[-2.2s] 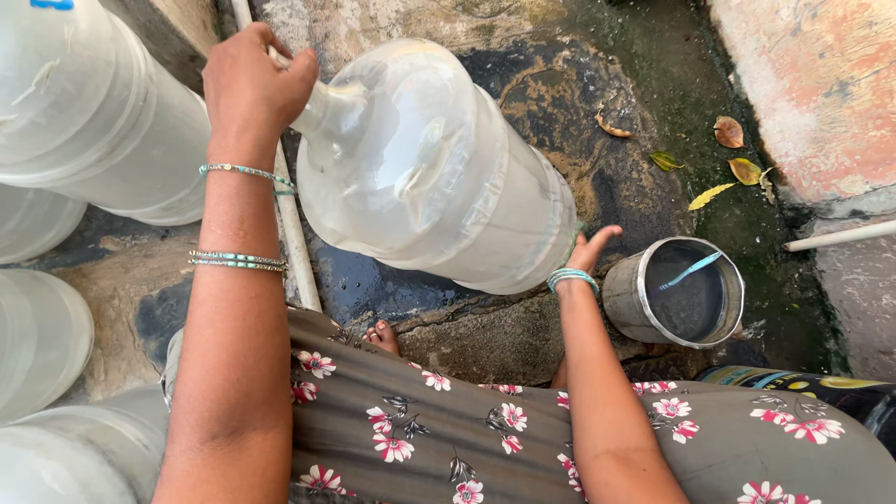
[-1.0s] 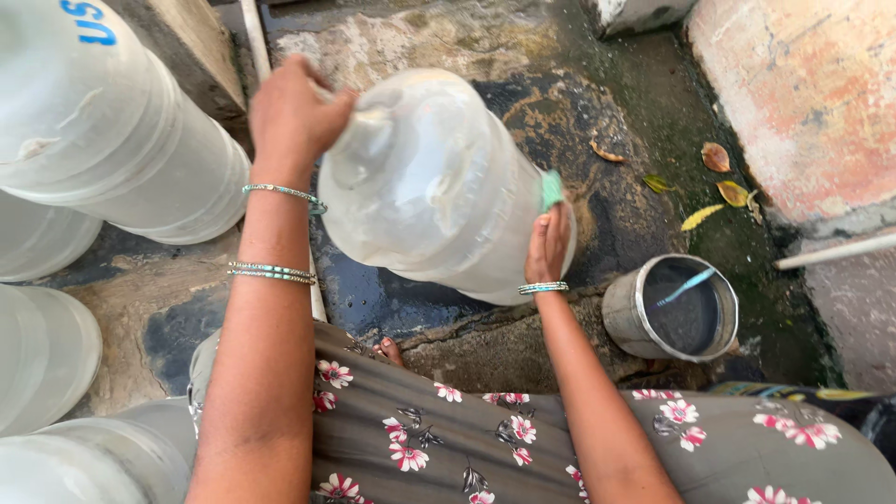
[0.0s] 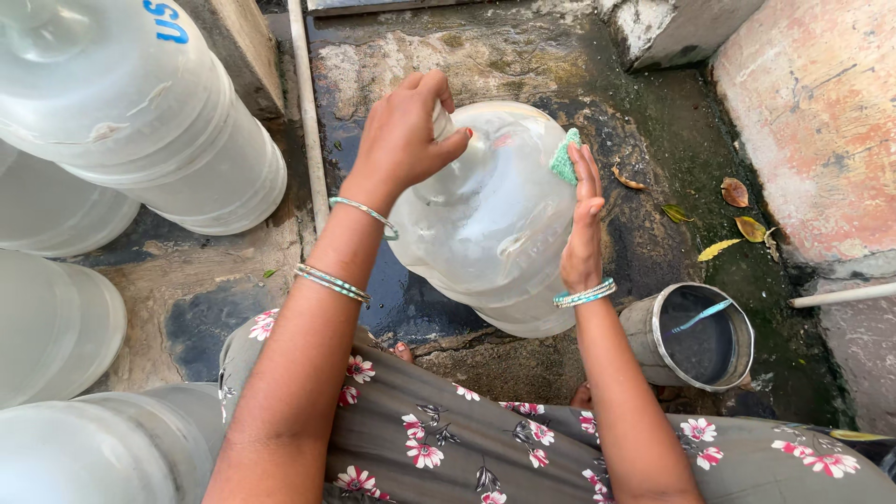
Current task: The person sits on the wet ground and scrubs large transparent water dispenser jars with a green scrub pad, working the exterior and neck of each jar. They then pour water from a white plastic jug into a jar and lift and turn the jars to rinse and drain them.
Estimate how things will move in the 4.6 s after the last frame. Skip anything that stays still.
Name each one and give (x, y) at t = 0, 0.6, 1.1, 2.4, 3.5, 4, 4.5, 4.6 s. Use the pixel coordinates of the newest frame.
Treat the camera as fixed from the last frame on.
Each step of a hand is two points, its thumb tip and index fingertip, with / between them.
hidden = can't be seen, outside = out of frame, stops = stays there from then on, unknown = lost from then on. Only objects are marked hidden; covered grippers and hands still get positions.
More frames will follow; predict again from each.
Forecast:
large transparent water jar: (490, 214) (500, 200) (507, 233) (472, 199) (478, 182) (470, 181) (461, 193) (463, 189)
green scrub pad: (566, 158) (496, 201) (572, 158) (595, 225) (603, 232) (604, 239) (606, 246) (602, 229)
left hand: (465, 136)/(440, 107) (481, 123)/(452, 96) (521, 153)/(495, 132) (405, 114)/(379, 105) (405, 98)/(378, 89) (397, 97)/(372, 100) (405, 125)/(365, 99) (408, 122)/(371, 104)
right hand: (598, 206)/(573, 145) (461, 247)/(494, 182) (582, 195)/(573, 145) (603, 221)/(600, 216) (625, 235)/(608, 227) (641, 262)/(569, 250) (647, 241)/(603, 222) (633, 226)/(602, 212)

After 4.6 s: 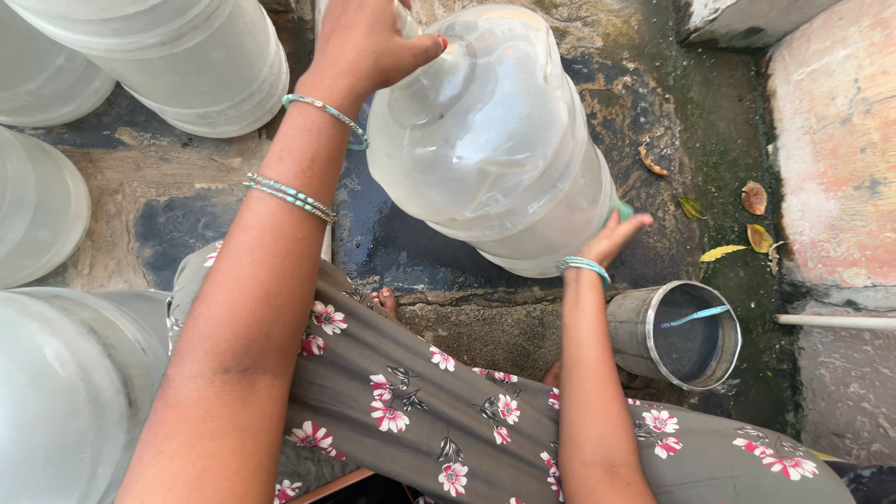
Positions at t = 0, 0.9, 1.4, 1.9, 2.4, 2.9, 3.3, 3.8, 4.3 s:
large transparent water jar: (490, 137) (494, 130) (500, 139) (505, 136) (522, 146) (547, 178) (524, 146) (496, 177) (496, 169)
green scrub pad: (620, 211) (609, 143) (612, 145) (551, 153) (498, 180) (614, 116) (444, 167) (608, 149) (550, 118)
left hand: (445, 44)/(404, 12) (454, 30)/outside (471, 34)/(431, 1) (464, 25)/outside (508, 45)/(476, 8) (576, 120)/(567, 75) (516, 64)/(494, 27) (469, 108)/(466, 77) (462, 52)/(452, 46)
right hand: (657, 215)/(624, 193) (583, 186)/(599, 147) (636, 189)/(618, 152) (512, 217)/(543, 150) (483, 214)/(494, 161) (579, 171)/(613, 102) (390, 232)/(422, 163) (643, 156)/(614, 129) (519, 177)/(534, 114)

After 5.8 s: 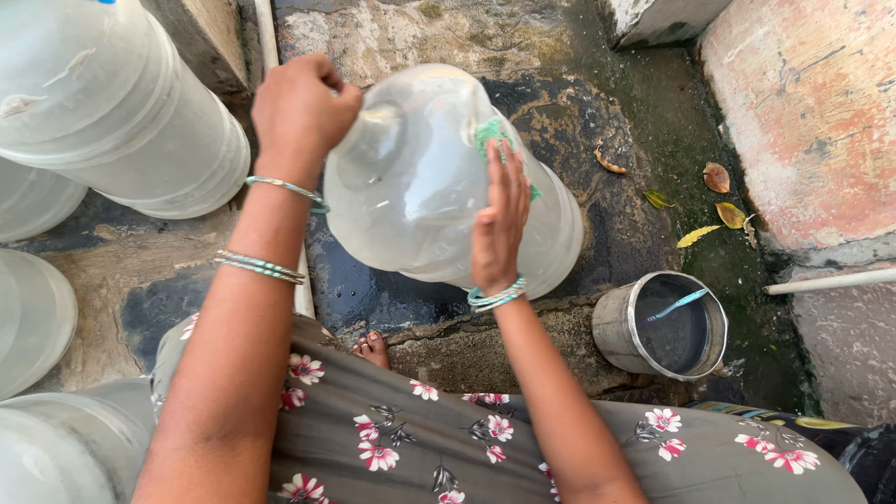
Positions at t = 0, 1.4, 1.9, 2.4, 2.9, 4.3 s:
green scrub pad: (497, 147) (557, 198) (527, 172) (533, 169) (563, 205) (566, 221)
left hand: (349, 89)/(338, 94) (371, 119)/(316, 73) (356, 115)/(299, 83) (365, 80)/(332, 67) (359, 77)/(333, 72) (390, 82)/(370, 77)
right hand: (496, 209)/(496, 143) (600, 200)/(565, 183) (527, 209)/(536, 172) (539, 210)/(542, 168) (552, 214)/(561, 197) (576, 202)/(575, 180)

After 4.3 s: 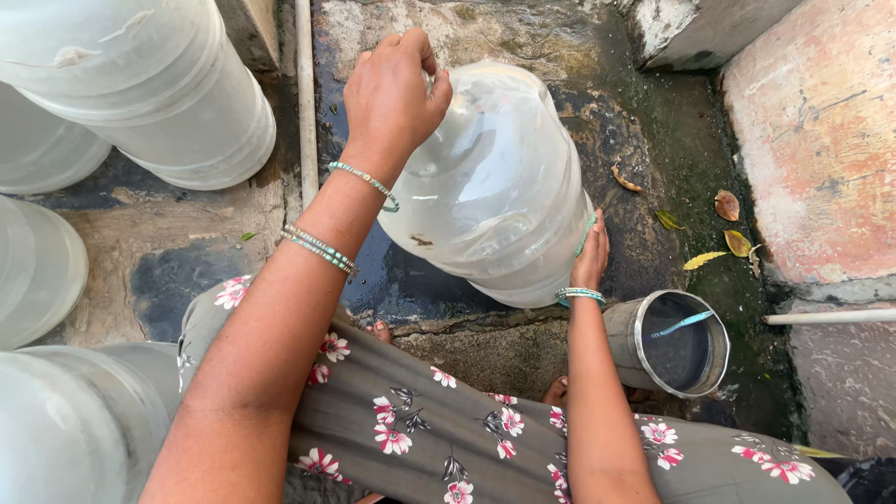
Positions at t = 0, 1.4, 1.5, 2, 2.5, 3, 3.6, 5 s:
large transparent water jar: (484, 182) (494, 160) (493, 161) (480, 170) (493, 184) (515, 223) (519, 232) (483, 177)
green scrub pad: (587, 231) (583, 274) (583, 276) (584, 207) (566, 169) (565, 178) (556, 113) (550, 203)
left hand: (442, 76)/(424, 69) (424, 81)/(405, 75) (421, 79)/(402, 76) (423, 78)/(396, 70) (454, 87)/(434, 75) (521, 130)/(507, 123) (551, 179)/(544, 154) (465, 78)/(449, 69)
right hand: (599, 213)/(599, 192) (591, 258)/(564, 239) (587, 264)/(562, 246) (596, 211)/(587, 196) (590, 196)/(571, 142) (557, 208)/(565, 150) (507, 231)/(518, 128) (506, 241)/(560, 181)

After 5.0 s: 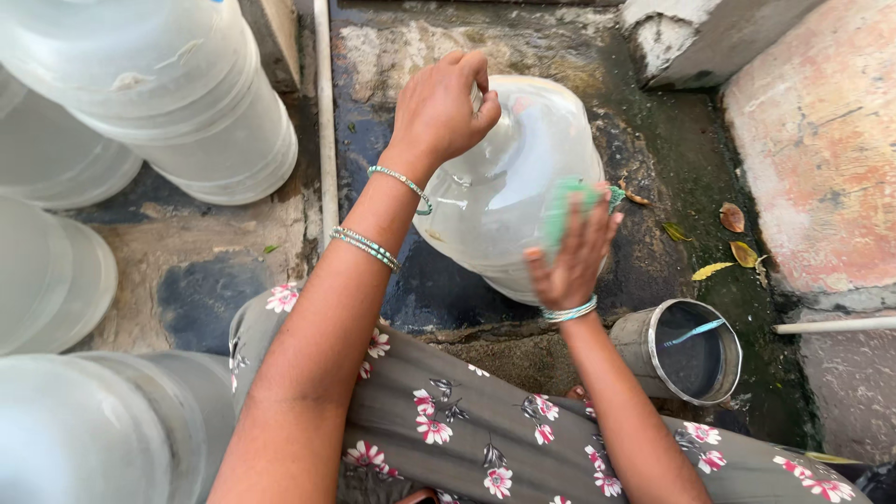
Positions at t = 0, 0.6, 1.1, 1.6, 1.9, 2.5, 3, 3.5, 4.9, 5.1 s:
large transparent water jar: (507, 186) (509, 182) (506, 178) (511, 191) (501, 229) (506, 271) (553, 277) (544, 216) (520, 191) (522, 192)
green scrub pad: (571, 210) (588, 186) (618, 231) (570, 292) (581, 315) (570, 238) (587, 220) (605, 201) (611, 245) (605, 281)
left hand: (491, 96)/(476, 88) (470, 93)/(456, 90) (446, 96)/(430, 90) (444, 103)/(428, 101) (441, 111)/(421, 114) (451, 147)/(426, 137) (539, 192)/(559, 131) (528, 120)/(509, 97) (482, 110)/(460, 89) (481, 116)/(462, 96)
right hand: (530, 246)/(579, 189) (611, 219)/(603, 179) (624, 220)/(614, 220) (630, 272)/(569, 275) (642, 280)/(579, 287) (604, 278)/(583, 215) (631, 261)/(628, 221) (604, 240)/(610, 183) (622, 244)/(613, 230) (641, 273)/(592, 261)

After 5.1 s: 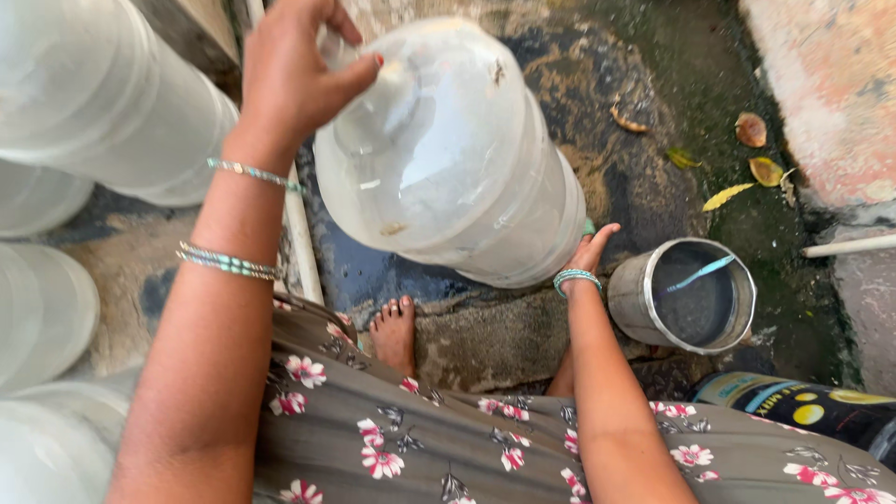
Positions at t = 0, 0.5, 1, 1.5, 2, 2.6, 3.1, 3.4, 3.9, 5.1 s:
large transparent water jar: (445, 151) (444, 164) (443, 154) (471, 177) (456, 157) (447, 155) (445, 152) (443, 109) (435, 116) (435, 157)
green scrub pad: (588, 228) (561, 208) (515, 173) (585, 93) (483, 111) (554, 98) (593, 186) (535, 109) (583, 171) (475, 93)
left hand: (372, 65)/(343, 45) (364, 48)/(328, 51) (359, 18)/(308, 18) (460, 105)/(442, 78) (431, 70)/(408, 58) (426, 71)/(407, 54) (384, 54)/(365, 47) (356, 26)/(330, 29) (315, 52)/(296, 48) (345, 60)/(283, 58)
right hand: (625, 216)/(576, 206) (639, 216)/(577, 216) (516, 212)/(518, 162) (638, 140)/(580, 91) (418, 208)/(458, 109) (527, 159)/(536, 84) (622, 175)/(599, 165) (534, 169)/(534, 104) (593, 172)/(594, 160) (525, 164)/(483, 92)

